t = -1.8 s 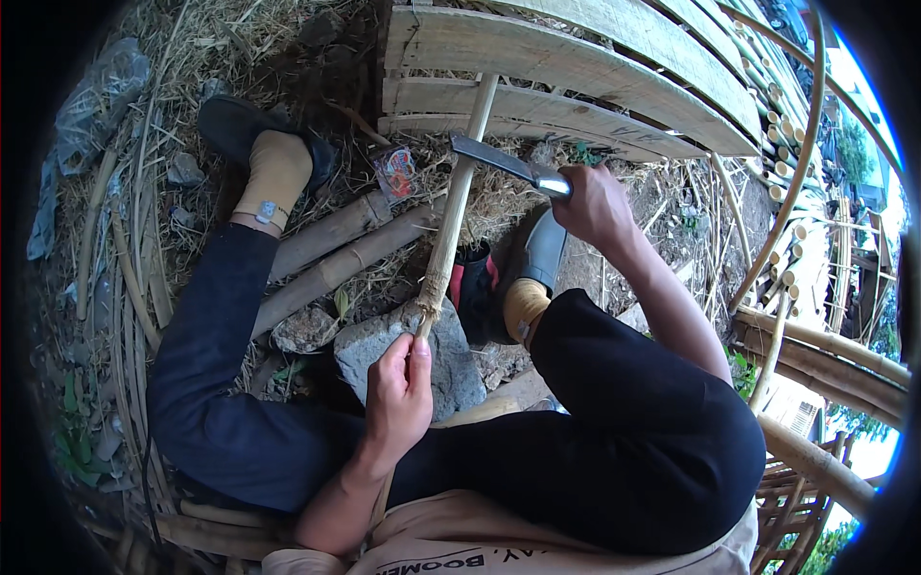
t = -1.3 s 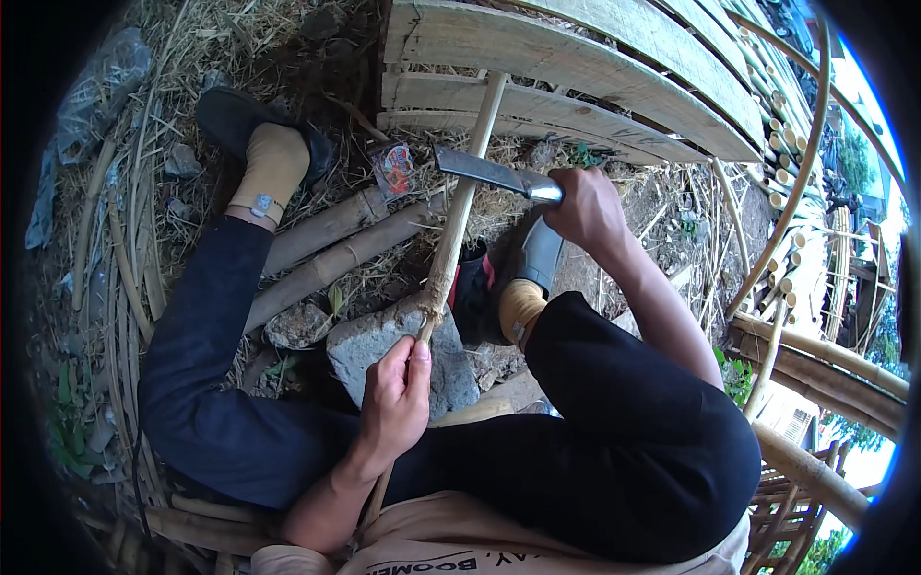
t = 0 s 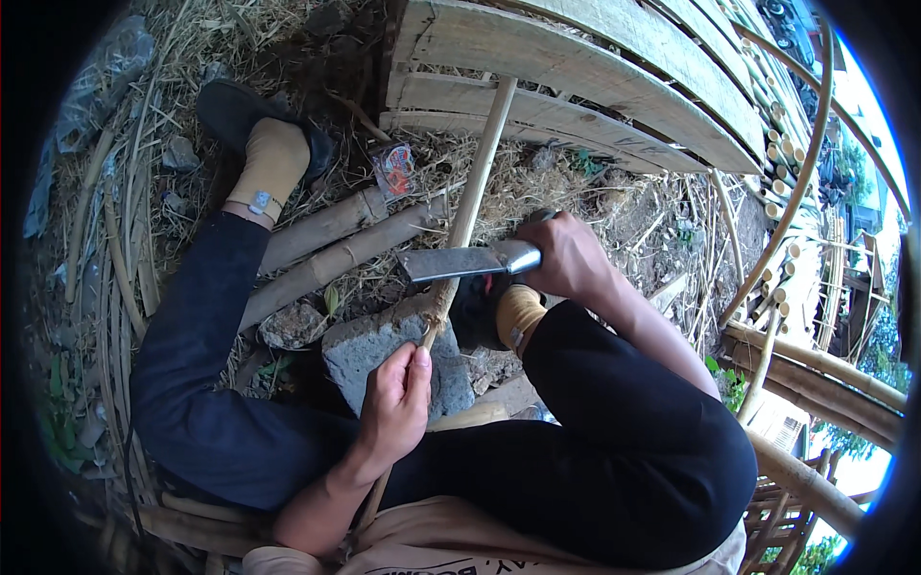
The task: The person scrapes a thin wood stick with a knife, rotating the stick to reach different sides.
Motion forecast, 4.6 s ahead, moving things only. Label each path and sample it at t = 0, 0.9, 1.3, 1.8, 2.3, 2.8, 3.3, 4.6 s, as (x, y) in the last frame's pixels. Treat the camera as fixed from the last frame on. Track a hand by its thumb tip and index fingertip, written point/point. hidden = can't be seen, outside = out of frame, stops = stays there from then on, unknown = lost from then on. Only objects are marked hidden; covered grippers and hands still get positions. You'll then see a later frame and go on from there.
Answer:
broad-bladed knife: (486, 260) (534, 175) (519, 182) (503, 219) (524, 166) (543, 148) (545, 149) (485, 264)
right hand: (527, 267)/(527, 254) (566, 204)/(564, 193) (563, 209)/(562, 200) (556, 224)/(551, 215) (569, 202)/(570, 197) (588, 179)/(586, 172) (586, 184)/(584, 177) (534, 275)/(539, 254)

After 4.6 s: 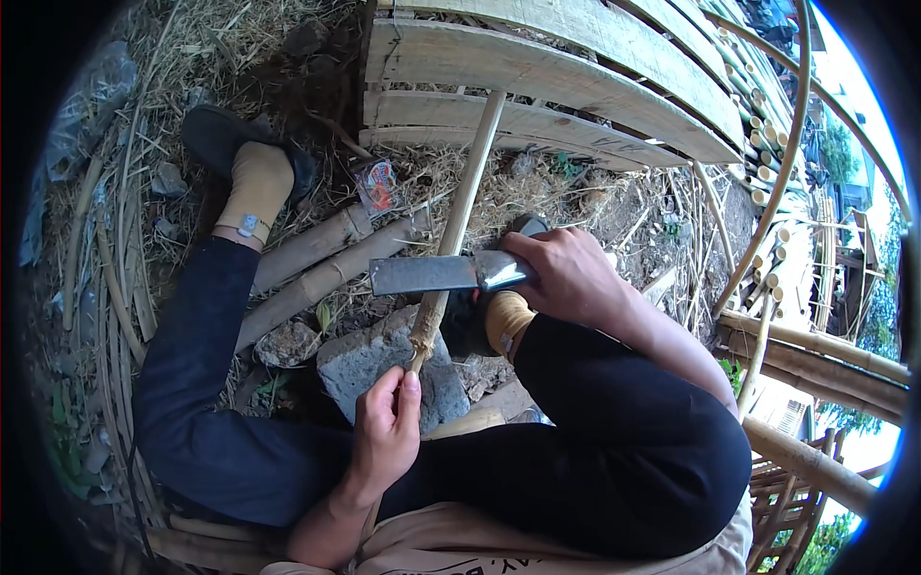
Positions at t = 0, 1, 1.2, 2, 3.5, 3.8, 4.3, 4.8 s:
thin wood stick: (427, 323) (407, 313) (406, 314) (422, 322) (410, 312) stops
broad-bladed knife: (466, 272) (464, 270) (476, 228) (471, 271) (489, 210) (482, 205) (508, 171) (483, 190)
left hand: (415, 377)/(411, 404) (400, 367)/(398, 386) (399, 369)/(397, 388) (409, 374)/(406, 396) (402, 367)/(398, 384) stops
right hand: (515, 279)/(519, 259) (506, 272)/(507, 259) (518, 242)/(518, 230) (517, 275)/(514, 264) (528, 232)/(529, 225) (526, 224)/(524, 214) (543, 202)/(541, 193) (528, 214)/(528, 206)

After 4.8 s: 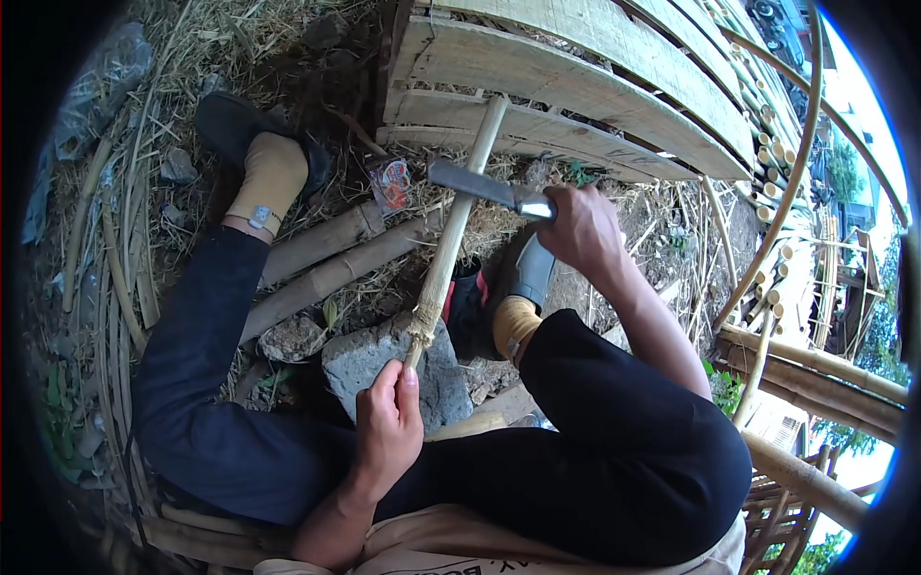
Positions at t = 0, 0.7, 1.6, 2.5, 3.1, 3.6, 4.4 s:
broad-bladed knife: (504, 194) (499, 198) (532, 163) (477, 264) (470, 263) (506, 224) (508, 218)
right hand: (547, 221)/(548, 213) (544, 224)/(547, 220) (569, 203)/(569, 195) (512, 287)/(522, 265) (518, 263)/(523, 257) (555, 245)/(560, 238) (552, 229)/(553, 217)

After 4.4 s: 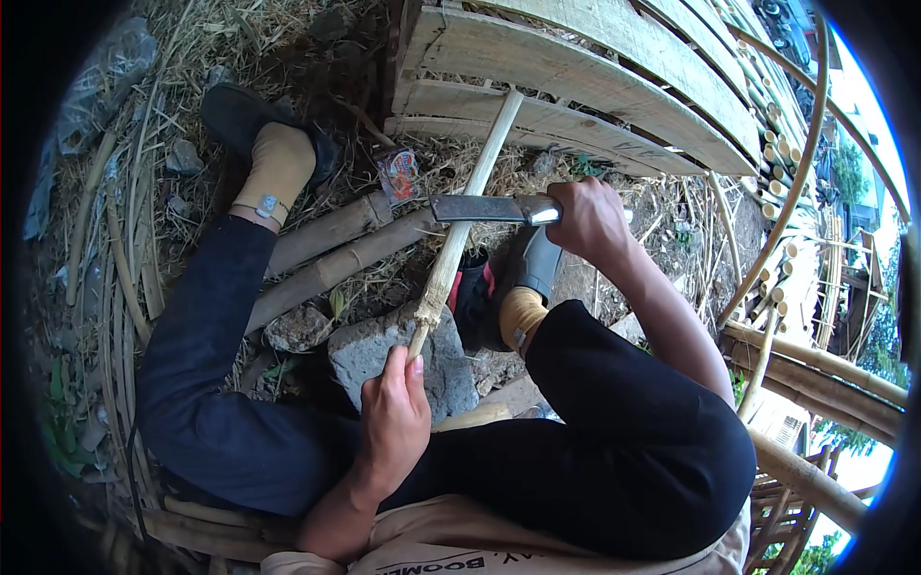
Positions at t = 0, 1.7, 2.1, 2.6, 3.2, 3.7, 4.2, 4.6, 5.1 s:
thin wood stick: (432, 303) (418, 311) (409, 306) (421, 302) (423, 300) (421, 300) (427, 302) (420, 306) (421, 308)
broad-bladed knife: (511, 210) (519, 197) (479, 236) (468, 256) (478, 224) (527, 167) (527, 159) (468, 259) (482, 230)
left hand: (420, 359)/(415, 363) (410, 373)/(411, 370) (400, 358)/(404, 364) (417, 347)/(412, 360) (418, 354)/(406, 341) (412, 353)/(403, 342) (419, 357)/(404, 341) stops
right hand: (555, 221)/(556, 209) (571, 218)/(573, 211) (534, 249)/(539, 237) (518, 265)/(524, 251) (531, 237)/(535, 224) (568, 197)/(570, 192) (567, 181)/(568, 175) (534, 240)/(530, 230) (543, 218)/(544, 211)

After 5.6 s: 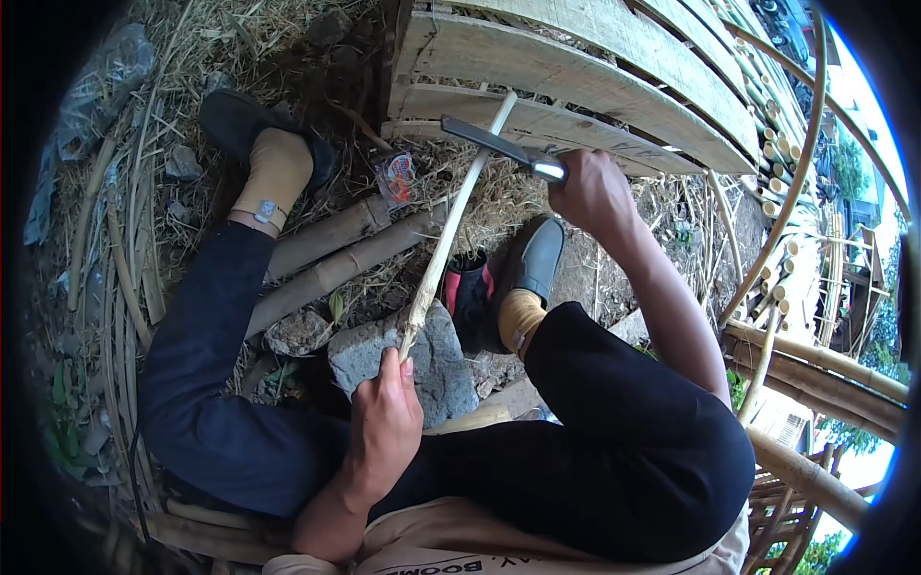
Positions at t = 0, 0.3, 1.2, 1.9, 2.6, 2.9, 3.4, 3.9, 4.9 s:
thin wood stick: (419, 310) (421, 315) (424, 323) (439, 333) (447, 335) (444, 337) (454, 339) (455, 340) (439, 320)
broad-bladed knife: (517, 154) (515, 166) (512, 187) (534, 207) (565, 176) (563, 176) (584, 163) (581, 178) (486, 265)
left hand: (414, 370)/(401, 353) (414, 370)/(406, 360) (417, 373)/(414, 390) (428, 382)/(421, 395) (435, 381)/(429, 397) (433, 386)/(427, 397) (438, 387)/(431, 397) (438, 390)/(431, 401) (421, 364)/(428, 392)
right hand: (561, 189)/(561, 186) (560, 192)/(559, 183) (565, 211)/(568, 202) (584, 214)/(586, 207) (604, 203)/(605, 199) (604, 205)/(604, 200) (613, 204)/(614, 198) (614, 206)/(615, 200) (537, 275)/(531, 257)

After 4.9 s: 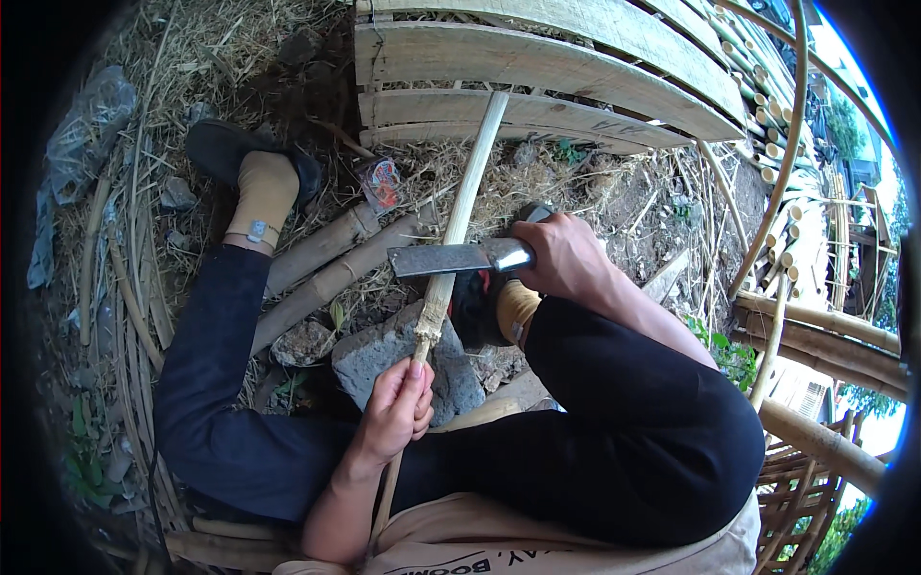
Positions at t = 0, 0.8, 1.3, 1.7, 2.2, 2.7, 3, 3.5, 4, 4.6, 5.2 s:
thin wood stick: (432, 316) (436, 322) (426, 336) (430, 344) (412, 303) (414, 303) (413, 302) (414, 304) (418, 307) stops
broad-bladed knife: (476, 257) (502, 194) (492, 209) (517, 180) (457, 217) (478, 180) (483, 177) (466, 249) (504, 190) (503, 172) (464, 254)
left hand: (418, 361)/(427, 388) (428, 379)/(428, 406) (420, 388)/(421, 414) (421, 390)/(422, 417) (401, 345)/(411, 376) (407, 349)/(415, 379) stops
right hand: (528, 262)/(521, 245) (549, 210)/(548, 201) (537, 211)/(532, 197) (545, 208)/(547, 200) (510, 224)/(509, 213) (528, 193)/(528, 182) (531, 186)/(526, 174) (516, 248)/(514, 234) (540, 212)/(540, 205) (539, 197)/(535, 187) (514, 236)/(513, 225)

